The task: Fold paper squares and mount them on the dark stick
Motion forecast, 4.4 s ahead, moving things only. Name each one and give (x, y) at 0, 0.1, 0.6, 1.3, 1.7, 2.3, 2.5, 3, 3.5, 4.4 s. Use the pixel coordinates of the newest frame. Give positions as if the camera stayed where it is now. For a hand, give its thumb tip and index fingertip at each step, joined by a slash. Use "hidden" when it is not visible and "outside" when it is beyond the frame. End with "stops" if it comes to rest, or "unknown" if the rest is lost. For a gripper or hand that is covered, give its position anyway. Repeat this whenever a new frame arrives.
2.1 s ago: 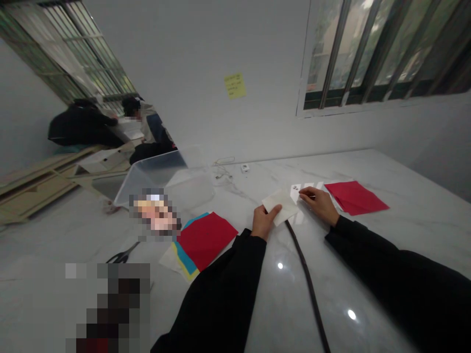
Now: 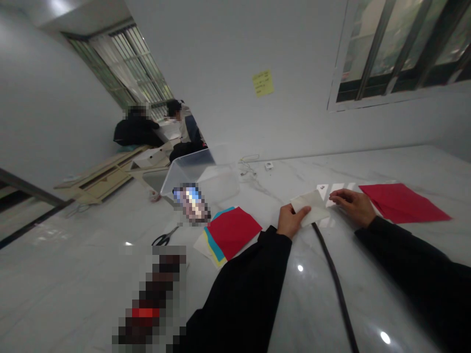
right hand: (332, 197)/(331, 197) (332, 197)/(332, 197) (326, 197)/(325, 198) (315, 208)/(313, 208) stops

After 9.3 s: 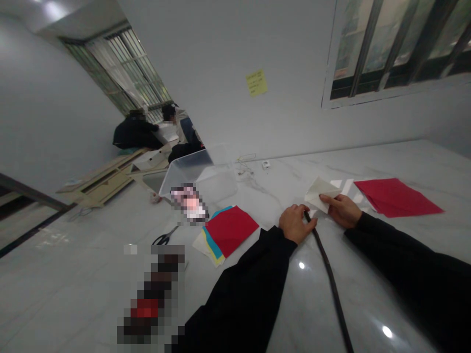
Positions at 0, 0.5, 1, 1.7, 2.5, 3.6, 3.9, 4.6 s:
cream folded paper square: (322, 195) (320, 196) (316, 206) (316, 210) (316, 211) (318, 200) (318, 199) (315, 196)
long dark stick: (331, 279) (317, 278) (283, 264) (283, 244) (279, 250) (280, 256) (286, 258) (286, 256)
left hand: (316, 219)/(310, 212) (310, 219)/(307, 215) (299, 208)/(297, 203) (304, 216)/(300, 212) stops
right hand: (320, 196)/(318, 194) (319, 198)/(316, 195) (313, 208)/(310, 206) (310, 211)/(307, 211) (310, 212)/(308, 212) (317, 202)/(315, 201) (318, 199)/(315, 193) (321, 193)/(318, 185)

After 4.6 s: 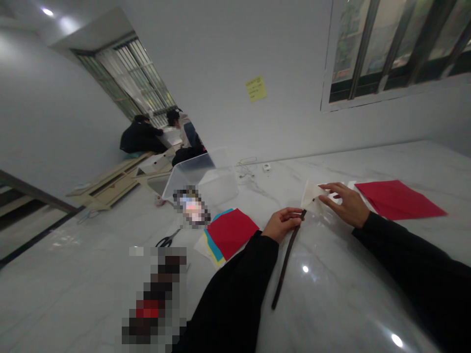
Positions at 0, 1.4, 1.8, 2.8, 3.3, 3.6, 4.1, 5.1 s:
cream folded paper square: (314, 199) (311, 197) (310, 198) (304, 192) (306, 193) (311, 199) (302, 194) (304, 192)
small dark pin: (313, 200) (310, 198) (310, 198) (304, 192) (306, 193) (311, 199) (302, 193) (304, 192)
left hand: (303, 222)/(302, 212) (303, 220)/(300, 211) (302, 220)/(300, 210) (298, 214)/(296, 206) (300, 216)/(297, 208) (304, 221)/(302, 211) (298, 215)/(295, 206) (299, 215)/(296, 207)
right hand: (321, 196)/(318, 188) (321, 196)/(321, 184) (320, 198)/(318, 195) (317, 198)/(329, 217) (320, 197)/(326, 182) (322, 202)/(318, 190) (322, 195)/(335, 214) (324, 191)/(322, 191)

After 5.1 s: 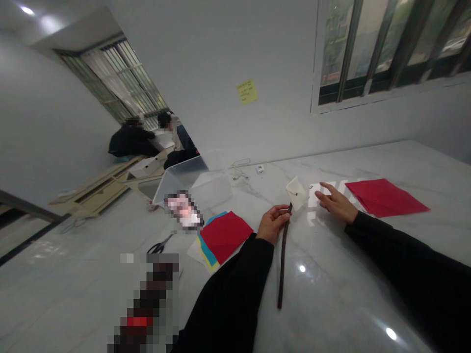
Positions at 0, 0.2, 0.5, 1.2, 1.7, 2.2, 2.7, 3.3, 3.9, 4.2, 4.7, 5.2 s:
cream folded paper square: (297, 193) (296, 194) (297, 194) (307, 201) (300, 196) stops
small dark pin: (297, 193) (296, 194) (297, 194) (307, 201) (300, 197) stops
left hand: (292, 216)/(289, 208) (292, 216)/(289, 208) (292, 216)/(289, 208) (297, 224)/(296, 215) (293, 218)/(291, 211) stops
right hand: (316, 192)/(314, 192) (317, 191)/(326, 212) (317, 191)/(316, 201) (314, 198)/(311, 192) (314, 195)/(327, 214) (315, 194)/(314, 192) (316, 195)/(320, 207) (317, 194)/(317, 184) (316, 194)/(321, 212) (319, 190)/(318, 183) (320, 191)/(320, 204) (312, 201)/(310, 201)

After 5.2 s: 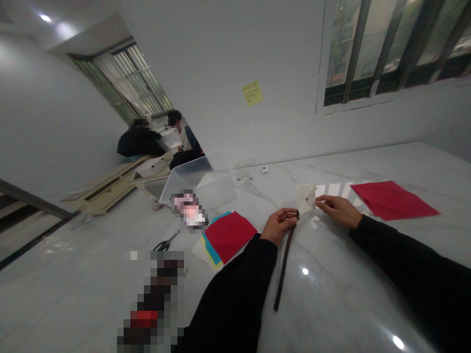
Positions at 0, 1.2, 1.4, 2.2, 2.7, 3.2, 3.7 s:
right hand: (316, 202)/(314, 203) (320, 197)/(324, 205) (320, 196)/(318, 190) (320, 197)/(321, 205) (319, 197)/(316, 189) unknown

